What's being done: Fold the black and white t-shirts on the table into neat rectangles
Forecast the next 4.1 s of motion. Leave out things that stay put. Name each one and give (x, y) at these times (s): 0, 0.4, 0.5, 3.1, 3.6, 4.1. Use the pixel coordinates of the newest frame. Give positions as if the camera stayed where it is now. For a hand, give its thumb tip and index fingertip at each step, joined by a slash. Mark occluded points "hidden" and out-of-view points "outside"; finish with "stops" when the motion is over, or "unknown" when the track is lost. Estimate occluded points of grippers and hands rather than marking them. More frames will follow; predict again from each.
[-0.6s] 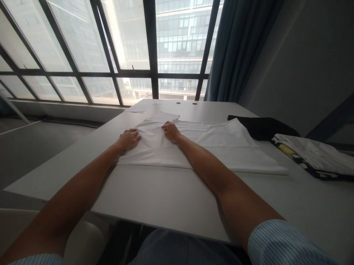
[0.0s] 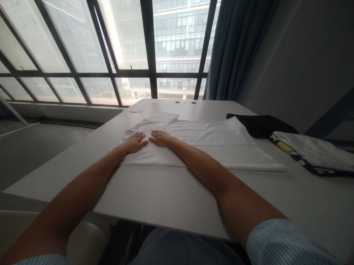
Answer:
white t-shirt: (194, 143) (196, 142) (189, 146) (185, 144) (186, 146) (183, 147)
left hand: (147, 141)/(145, 135) (145, 140)/(141, 133) (145, 139)/(140, 132) (149, 104)/(148, 101) (144, 139)/(144, 140) unknown
right hand: (148, 139)/(150, 134) (161, 135)/(164, 130) (172, 136)/(174, 131) (231, 120)/(229, 120) (243, 140)/(236, 139) (246, 141)/(240, 139)

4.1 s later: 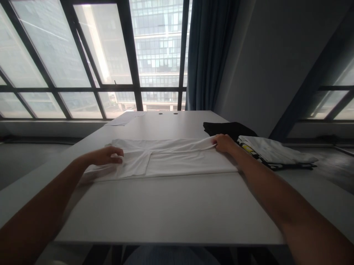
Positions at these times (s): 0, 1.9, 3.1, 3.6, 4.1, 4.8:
white t-shirt: (165, 157) (164, 157) (158, 153) stops
right hand: (218, 146)/(214, 145) (204, 143)/(206, 140) (200, 145)/(202, 141) stops

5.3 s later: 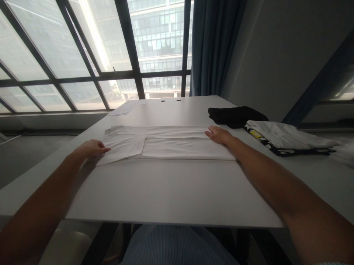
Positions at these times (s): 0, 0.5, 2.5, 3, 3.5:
left hand: (111, 149)/(101, 151) (118, 136)/(111, 137) (117, 127)/(116, 124) (133, 130)/(131, 128) (108, 138)/(105, 141)
right hand: (205, 131)/(208, 128) (205, 132)/(208, 128) (204, 124)/(205, 125) (190, 131)/(190, 127) (216, 135)/(219, 133)

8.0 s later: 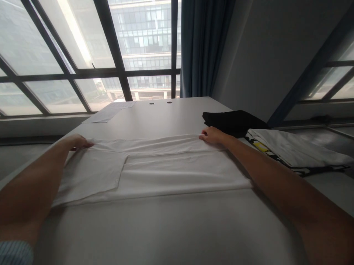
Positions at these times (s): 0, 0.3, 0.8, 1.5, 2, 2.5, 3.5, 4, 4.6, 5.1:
white t-shirt: (150, 162) (165, 154) (181, 155) (183, 154) (181, 146) (177, 146) (179, 152) (159, 171) (158, 161) (156, 156)
left hand: (94, 142)/(85, 145) (121, 122)/(114, 121) (149, 147)/(143, 138) (138, 136)/(136, 130) (142, 122)/(141, 120) (157, 136)/(152, 128) (167, 182)/(162, 181) (121, 193)/(126, 190) (147, 136)/(143, 133) (144, 128)/(139, 123)
right hand: (200, 138)/(202, 138) (214, 142)/(217, 141) (238, 160)/(240, 153) (224, 154)/(229, 150) (214, 150)/(221, 152) (210, 146)/(215, 149) (213, 160)/(216, 160) (187, 186)/(205, 187) (164, 156)/(165, 146) (164, 154)/(164, 147)

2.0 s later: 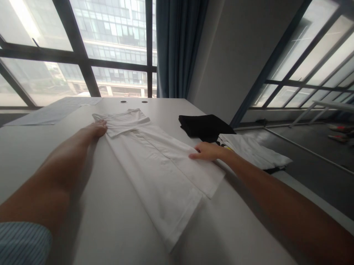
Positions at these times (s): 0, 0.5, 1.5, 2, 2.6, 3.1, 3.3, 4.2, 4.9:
white t-shirt: (155, 153) (150, 154) (149, 165) (121, 198) (127, 174) (125, 167) (123, 165) (123, 165) (126, 185)
left hand: (107, 125)/(106, 122) (126, 142)/(119, 132) (131, 213)/(127, 208) (48, 254)/(67, 235) (112, 143)/(108, 138) (110, 132)/(103, 125) (111, 127)/(102, 124) unknown
right hand: (189, 157)/(195, 159) (184, 152)/(190, 154) (188, 169)/(191, 168) (158, 211)/(179, 207) (133, 170)/(134, 156) (132, 168)/(134, 158) (133, 167)/(134, 157) (134, 165)/(133, 156) (158, 184)/(150, 174)

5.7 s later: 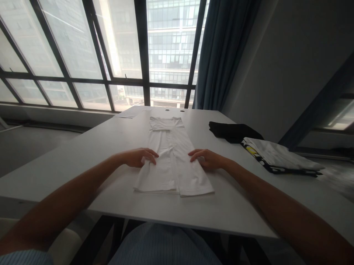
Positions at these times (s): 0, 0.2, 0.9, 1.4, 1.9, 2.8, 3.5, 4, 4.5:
white t-shirt: (170, 149) (171, 150) (169, 142) stops
left hand: (143, 165)/(155, 166) (146, 164)/(155, 168) (151, 144)/(148, 147) (152, 142)/(151, 136) (154, 138)/(151, 136) (151, 132)/(150, 132) (167, 153)/(169, 148) (164, 154)/(162, 146) (165, 146)/(163, 139)
right hand: (196, 165)/(192, 164) (196, 164)/(193, 164) (191, 146)/(191, 148) (187, 142)/(188, 137) (182, 139)/(183, 137) (185, 136)/(184, 134) (171, 149)/(172, 142) (175, 152)/(177, 145) (164, 147)/(167, 141)

